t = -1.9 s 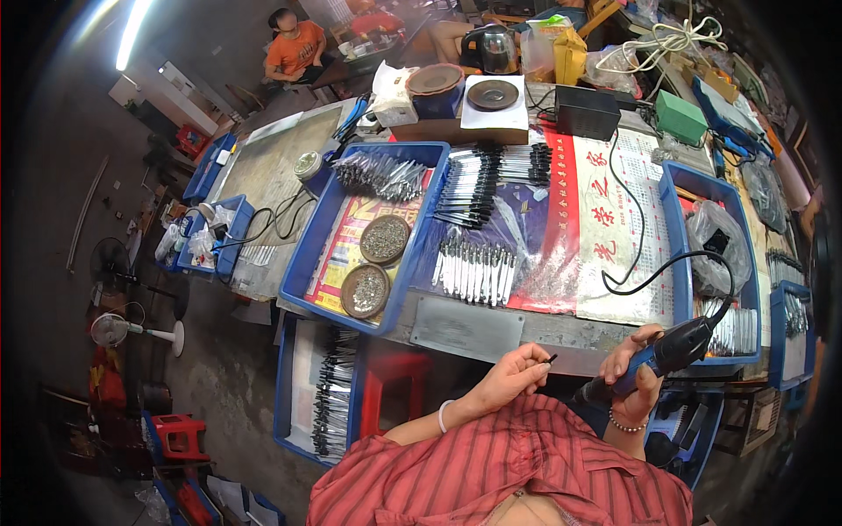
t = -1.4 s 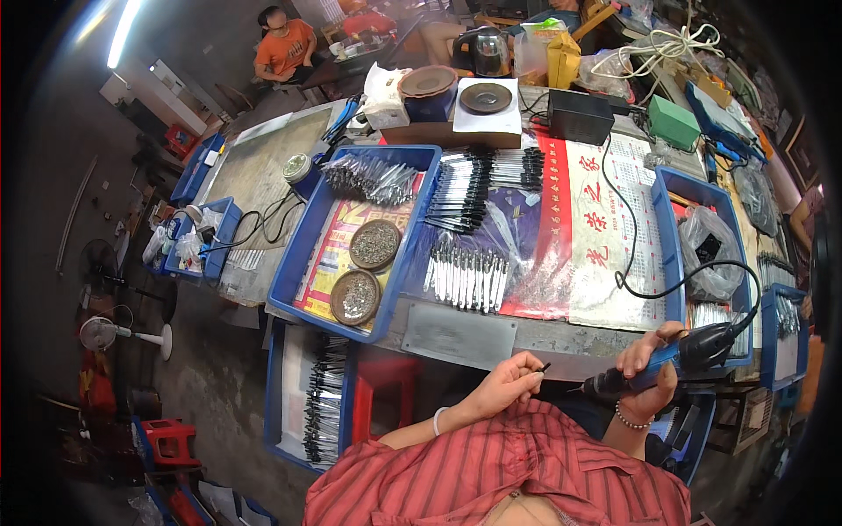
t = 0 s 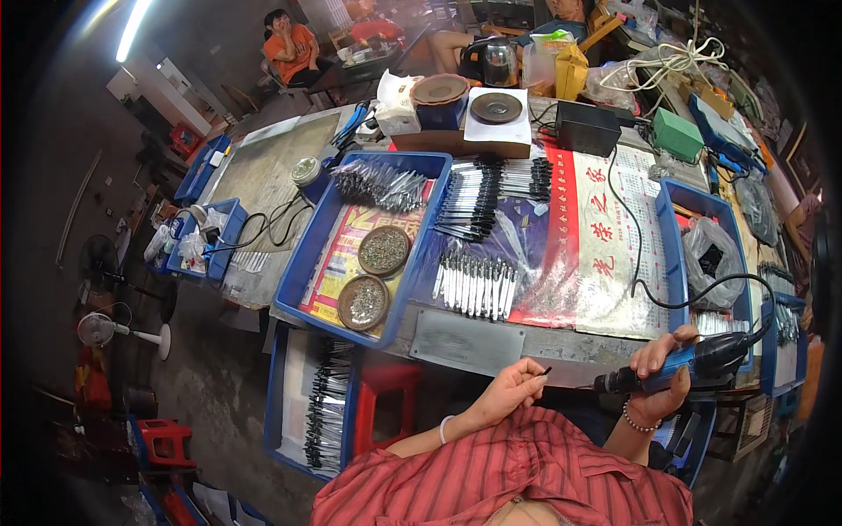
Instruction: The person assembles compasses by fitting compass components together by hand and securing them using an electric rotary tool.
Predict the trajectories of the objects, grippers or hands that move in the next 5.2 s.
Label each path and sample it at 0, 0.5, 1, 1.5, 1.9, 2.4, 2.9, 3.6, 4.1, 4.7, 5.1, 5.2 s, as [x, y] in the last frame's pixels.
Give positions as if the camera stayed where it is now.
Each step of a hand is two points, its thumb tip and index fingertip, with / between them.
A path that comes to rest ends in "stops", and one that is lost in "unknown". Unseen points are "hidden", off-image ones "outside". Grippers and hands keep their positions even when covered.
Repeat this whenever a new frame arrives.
blue and black electric rotary tool: [684, 362] [685, 367] [686, 374] [704, 373] [724, 384] [671, 333] [635, 287] [648, 305] [649, 328] [638, 303] [618, 262] [617, 260]
metal compass with black head: [539, 377] [538, 379] [537, 378] [535, 377] [534, 381] [525, 368] [526, 346] [534, 348] [546, 353] [533, 351] [528, 349] [527, 347]
left hand: [543, 378]/[544, 378] [540, 380]/[540, 380] [538, 380]/[538, 379] [537, 375]/[537, 374] [537, 378]/[535, 380] [529, 360]/[531, 361] [529, 336]/[533, 338] [538, 331]/[544, 336] [548, 326]/[564, 330] [534, 327]/[543, 334] [527, 327]/[537, 331] [528, 326]/[533, 331]
right hand: [684, 369]/[680, 330] [685, 376]/[683, 334] [682, 380]/[684, 338] [702, 381]/[705, 338] [733, 398]/[740, 347] [682, 337]/[689, 294] [622, 281]/[640, 255] [656, 308]/[662, 268] [658, 349]/[664, 287] [634, 304]/[653, 267] [602, 253]/[616, 231] [598, 251]/[613, 229]

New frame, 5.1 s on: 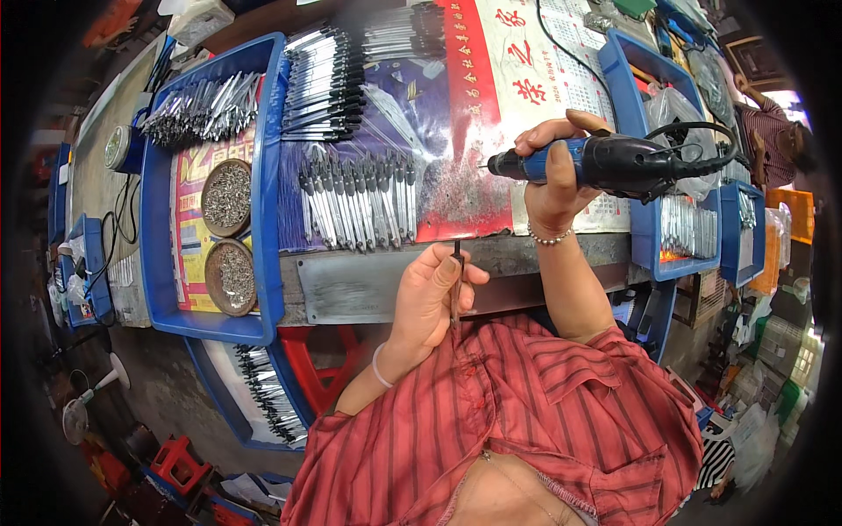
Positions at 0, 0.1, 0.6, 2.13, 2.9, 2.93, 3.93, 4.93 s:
blue and black electric rotary tool: [583, 162] [581, 158] [618, 211] [633, 417] [656, 416] [657, 414] [641, 395] [623, 379]
metal compass with black head: [457, 289] [455, 287] [449, 290] [468, 329] [464, 321] [463, 323] [466, 327] [473, 344]
left hand: [447, 260]/[462, 257] [448, 258]/[457, 259] [447, 268]/[445, 267] [453, 287]/[481, 298] [442, 288]/[470, 303] [442, 289]/[470, 304] [451, 318]/[472, 320] [479, 329]/[480, 326]
right hand: [556, 148]/[575, 110] [549, 143]/[570, 107] [588, 200]/[607, 157] [616, 453]/[657, 364] [633, 454]/[679, 369] [634, 453]/[679, 370] [625, 422]/[656, 335] [602, 399]/[625, 328]

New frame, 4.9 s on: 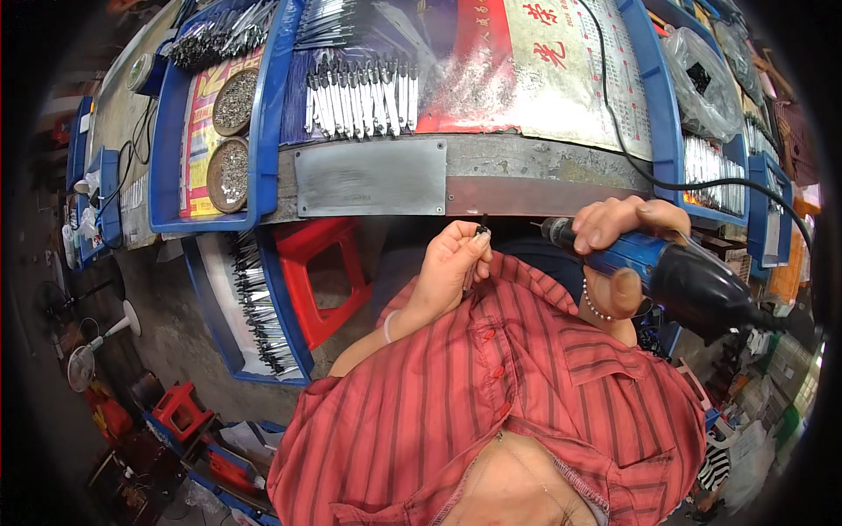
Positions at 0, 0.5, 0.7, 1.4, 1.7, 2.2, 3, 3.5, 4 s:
blue and black electric rotary tool: [651, 264] [573, 229] [554, 213] [513, 188] [500, 183] [535, 188] [539, 249] [525, 251] [528, 249]
metal compass with black head: [475, 255] [472, 250] [474, 250] [476, 241] [475, 238] [478, 232] stops
left hand: [482, 237]/[484, 235] [475, 222]/[482, 227] [476, 220]/[482, 230] [476, 220]/[489, 239] [471, 218]/[485, 240] [472, 222]/[493, 236] [486, 229]/[502, 230] stops
right hand: [625, 288]/[647, 199] [519, 243]/[536, 194] [508, 233]/[522, 196] [489, 217]/[495, 185] [483, 213]/[490, 184] [501, 216]/[508, 182] [517, 311]/[539, 214] [506, 310]/[521, 220] [511, 307]/[527, 220]

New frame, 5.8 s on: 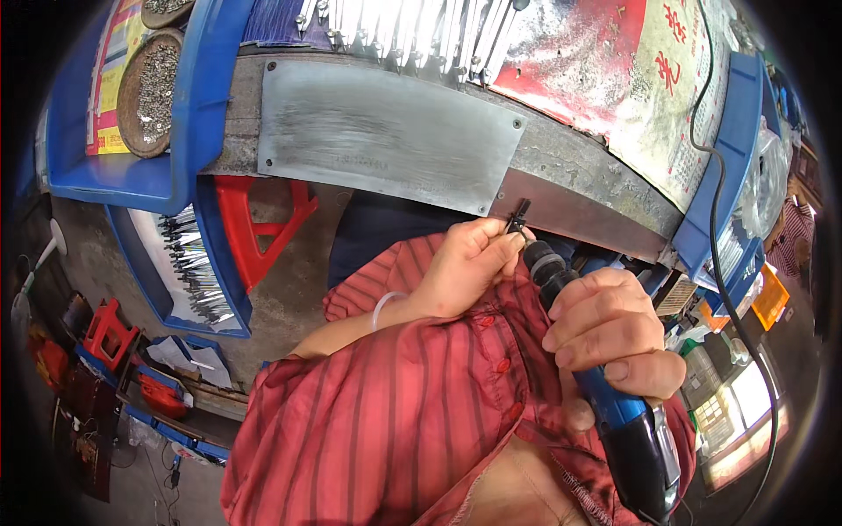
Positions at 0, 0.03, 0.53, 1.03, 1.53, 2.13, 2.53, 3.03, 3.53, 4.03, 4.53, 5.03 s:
blue and black electric rotary tool: [614, 397] [615, 397] [608, 403] [625, 402] [625, 400] [620, 398] [699, 331] [583, 172] stops
metal compass with black head: [510, 233] [510, 232] [510, 229] [509, 230] [509, 229] [510, 229] [497, 232] [500, 250] [498, 244] [492, 243] [486, 248] [483, 235]
left hand: [519, 237]/[531, 242] [519, 236]/[531, 241] [518, 232]/[529, 242] [519, 232]/[526, 243] [520, 229]/[519, 252] [519, 232]/[528, 246] [507, 235]/[526, 235] [501, 255]/[514, 246] [498, 243]/[511, 235] [491, 246]/[506, 235] [490, 246]/[503, 232] [468, 226]/[498, 233]
right hand: [555, 419]/[619, 372] [555, 419]/[618, 371] [552, 423]/[610, 373] [575, 428]/[640, 377] [571, 418]/[627, 368] [568, 417]/[617, 364] [660, 335]/[704, 254] [550, 197]/[591, 157] [478, 281]/[476, 284] [478, 281]/[474, 286] [475, 286]/[469, 293] [585, 226]/[604, 198]

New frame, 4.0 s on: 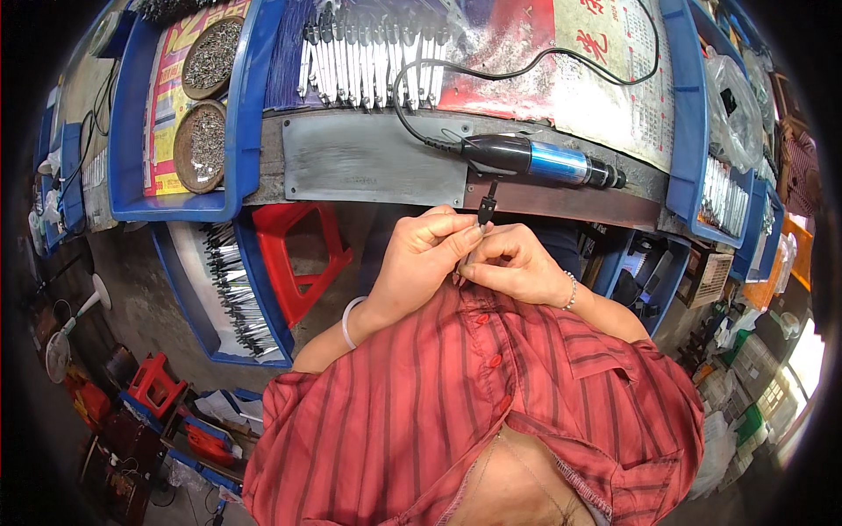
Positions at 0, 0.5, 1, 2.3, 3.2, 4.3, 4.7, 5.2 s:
blue and black electric rotary tool: [537, 160] [537, 160] [537, 157] [614, 299] [580, 295] [594, 289] [595, 285] [586, 282]
metal compass with black head: [478, 234] [472, 239] [450, 215] [496, 225] stops
left hand: [474, 235]/[487, 226] [472, 234]/[486, 224] [434, 207]/[465, 213] [504, 220]/[510, 241] [505, 227]/[516, 238] [504, 223]/[519, 237] [506, 224]/[515, 243] [504, 221]/[508, 244]
right hand: [473, 271]/[473, 277] [470, 274]/[468, 283] [549, 196]/[552, 165] [562, 338]/[630, 267] [530, 320]/[575, 260] [550, 328]/[602, 258] [548, 321]/[596, 259] [545, 320]/[584, 249]

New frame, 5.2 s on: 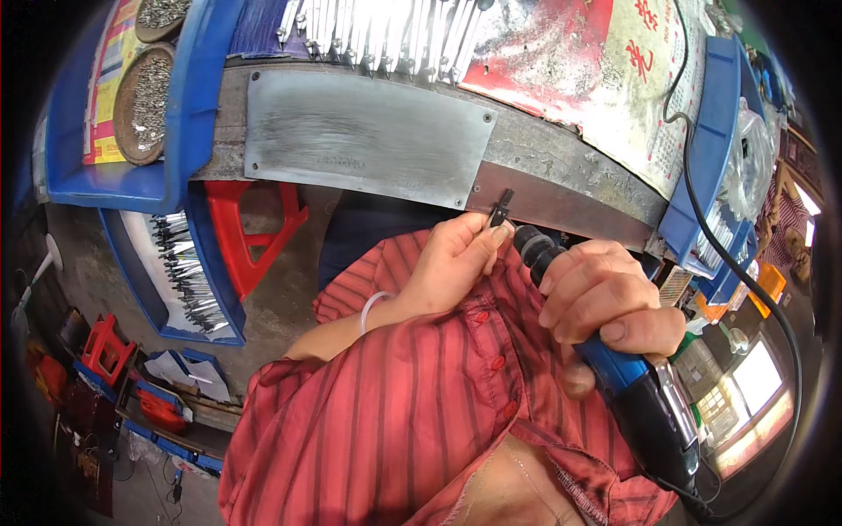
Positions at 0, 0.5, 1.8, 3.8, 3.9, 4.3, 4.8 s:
blue and black electric rotary tool: [621, 368] [622, 221] [661, 255] [675, 304] [674, 300] [679, 303] [679, 328]
metal compass with black head: [493, 227] [509, 244] [512, 200] hidden hidden hidden hidden
left hand: [504, 226]/[503, 251] [496, 250]/[507, 230] [522, 207]/[524, 184] unknown
right hand: [565, 389]/[629, 335] [591, 258]/[571, 190] [639, 270]/[636, 208] [653, 312]/[663, 259] [652, 311]/[664, 253] [656, 315]/[669, 259] [650, 341]/[670, 288]

